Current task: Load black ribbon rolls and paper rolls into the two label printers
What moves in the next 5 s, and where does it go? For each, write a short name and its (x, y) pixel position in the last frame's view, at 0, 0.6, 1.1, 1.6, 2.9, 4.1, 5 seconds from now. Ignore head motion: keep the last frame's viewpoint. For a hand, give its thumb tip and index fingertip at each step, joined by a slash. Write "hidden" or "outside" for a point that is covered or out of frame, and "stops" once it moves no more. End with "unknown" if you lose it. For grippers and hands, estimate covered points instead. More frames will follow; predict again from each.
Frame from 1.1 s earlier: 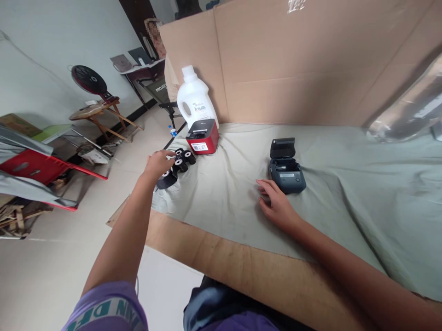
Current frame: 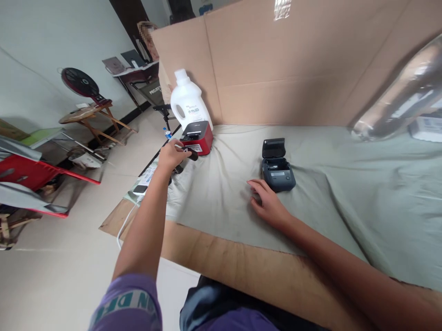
black ribbon roll with white core: (183, 149) (262, 167) (276, 160) (292, 155) (276, 163) hidden hidden
left hand: (192, 155)/(186, 148) (265, 172)/(261, 162) (283, 169)/(272, 154) (283, 178)/(275, 159) (284, 188)/(283, 174) (285, 189)/(288, 190) (265, 174)/(260, 153)
right hand: (253, 197)/(245, 182) (272, 175)/(266, 164) (282, 164)/(279, 157) (295, 155)/(291, 151) (281, 160)/(276, 163) (277, 166)/(272, 156) (265, 180)/(280, 165)

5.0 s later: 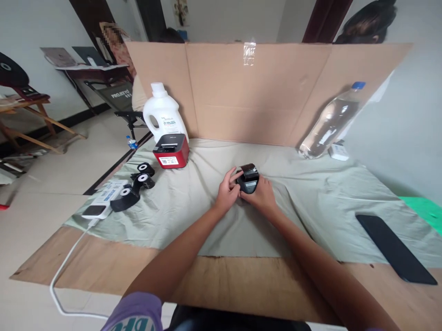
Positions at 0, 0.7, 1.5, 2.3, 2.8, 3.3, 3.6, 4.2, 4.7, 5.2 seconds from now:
dark blue label printer: (249, 179) (302, 161) (303, 165) stops
red label printer: (171, 151) (171, 151) (173, 148) (247, 180) stops
nearly used-up black ribbon roll: hidden hidden hidden hidden hidden (245, 172) (247, 172) (178, 160) (175, 175) (175, 175)
left hand: (242, 186)/(236, 167) (235, 180)/(235, 170) (162, 150)/(161, 148) (236, 191)/(235, 182) (235, 189)/(234, 178) (233, 166)/(236, 166) (244, 175)/(246, 176) (180, 162)/(174, 157) (174, 182)/(166, 174) (111, 192)/(112, 188)
right hand: (240, 191)/(253, 178) (293, 166)/(311, 163) (167, 161)/(185, 138) (245, 194)/(262, 169) (244, 195)/(265, 169) (245, 195)/(262, 170) stops

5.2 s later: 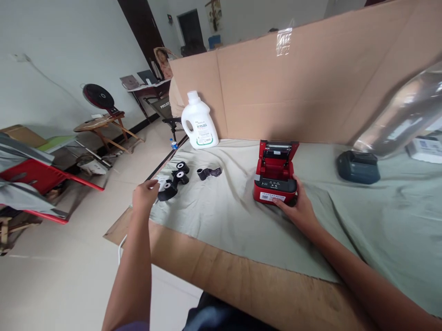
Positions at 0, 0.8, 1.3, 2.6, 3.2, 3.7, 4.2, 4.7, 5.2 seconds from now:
black ribbon roll with white core: (182, 167) (182, 167) (181, 166) (263, 160) (282, 159) (273, 159) (272, 162) (270, 162) (274, 170)
left hand: (158, 185)/(158, 182) (179, 169)/(184, 163) (180, 167)/(181, 165) (260, 154)/(255, 159) (278, 154)/(273, 162) (270, 167)/(268, 167) (267, 164)/(263, 168) (271, 165)/(269, 154) (259, 163)/(259, 156)
right hand: (274, 198)/(291, 174) (274, 198)/(291, 174) (274, 199)/(292, 174) (296, 178)/(291, 165) (284, 165)/(280, 157) (278, 159)/(272, 154) (276, 159)/(272, 160) (274, 162)/(270, 160) (276, 167)/(272, 168)

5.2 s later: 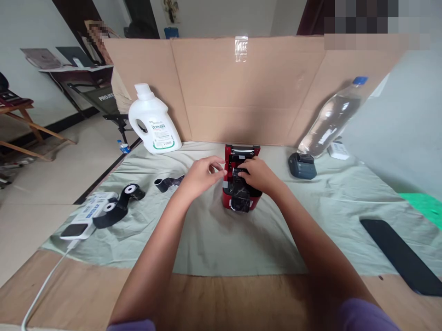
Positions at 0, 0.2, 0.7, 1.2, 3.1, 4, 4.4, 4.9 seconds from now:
dark blue label printer: (303, 165) (303, 165) (303, 165) (303, 165) (303, 165) (302, 164) (254, 180) (249, 190)
red label printer: (242, 188) (242, 188) (242, 186) (243, 185) (165, 155) stops
left hand: (225, 169)/(225, 162) (234, 189)/(239, 179) (235, 186)/(242, 186) (237, 165)/(239, 156) (158, 153)/(160, 145) (282, 255)/(282, 229) (288, 274)/(290, 245) (237, 185)/(236, 181)
right hand: (242, 172)/(238, 172) (239, 174)/(239, 175) (256, 147)/(254, 146) (258, 179)/(257, 163) unknown

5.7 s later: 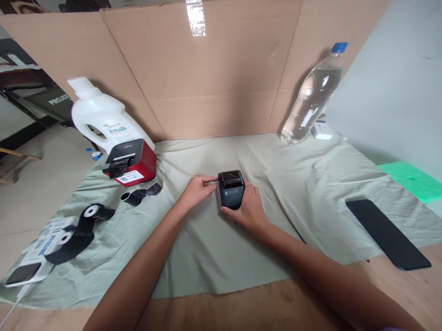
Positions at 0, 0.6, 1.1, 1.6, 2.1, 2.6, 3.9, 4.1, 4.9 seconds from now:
black ribbon roll with white core: hidden (230, 177) (230, 177) (231, 177) (227, 175) (226, 174) (233, 183) (235, 183) (234, 187)
left hand: (218, 187)/(220, 180) (220, 173)/(219, 166) (219, 189)/(216, 196) (231, 167)/(228, 171) (224, 163)/(224, 175) (230, 175)/(225, 177) (238, 191)/(240, 178) (239, 188)/(245, 170) (228, 193)/(241, 183)
right hand: (223, 207)/(239, 179) (224, 206)/(238, 181) (223, 207)/(239, 181) (222, 206)/(239, 179) (222, 206)/(239, 179) (221, 206)/(239, 179) (236, 190)/(237, 197) (238, 188)/(240, 195) (232, 194)/(237, 186)

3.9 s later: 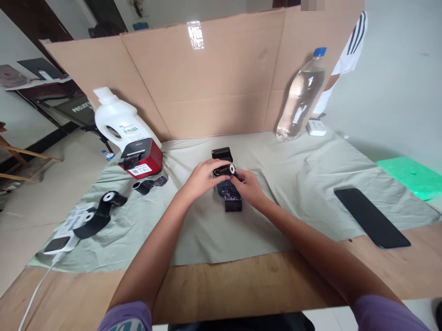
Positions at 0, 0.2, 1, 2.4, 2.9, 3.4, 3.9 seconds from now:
black ribbon roll with white core: (227, 170) (228, 170) (228, 174) (209, 174) (113, 196) (47, 220) hidden
left hand: (230, 177)/(233, 166) (230, 173)/(236, 159) (222, 179)/(234, 171) (214, 183)/(208, 174) (128, 186)/(117, 193) (66, 200)/(53, 216) unknown
right hand: (229, 176)/(230, 183) (230, 174)/(232, 181) (225, 180)/(231, 173) (215, 192)/(214, 177) (208, 211)/(202, 200) stops

